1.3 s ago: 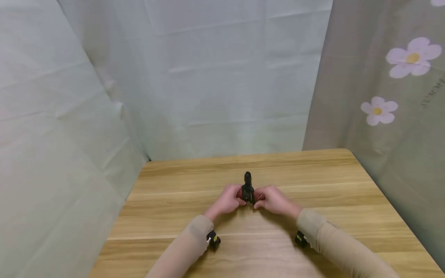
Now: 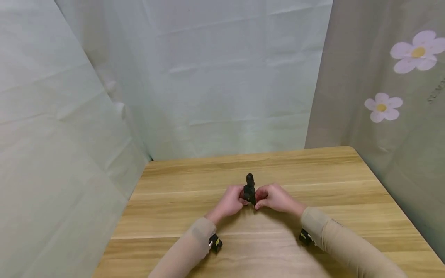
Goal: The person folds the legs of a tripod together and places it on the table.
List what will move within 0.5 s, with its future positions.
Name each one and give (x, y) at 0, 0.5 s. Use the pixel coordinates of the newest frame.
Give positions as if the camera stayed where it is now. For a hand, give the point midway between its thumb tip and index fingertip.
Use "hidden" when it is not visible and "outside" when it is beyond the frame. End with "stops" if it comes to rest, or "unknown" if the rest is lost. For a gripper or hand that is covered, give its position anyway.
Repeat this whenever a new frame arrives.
right hand: (248, 206) (248, 194)

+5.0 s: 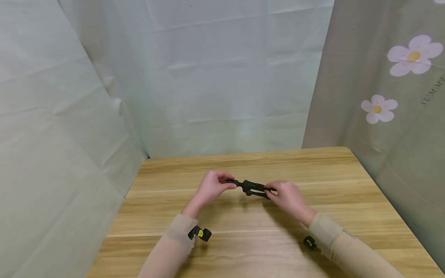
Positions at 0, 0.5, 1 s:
small black folding tripod: (250, 187) (245, 191) (242, 192)
left hand: (228, 183) (222, 191) (219, 193)
right hand: (258, 191) (254, 191) (249, 192)

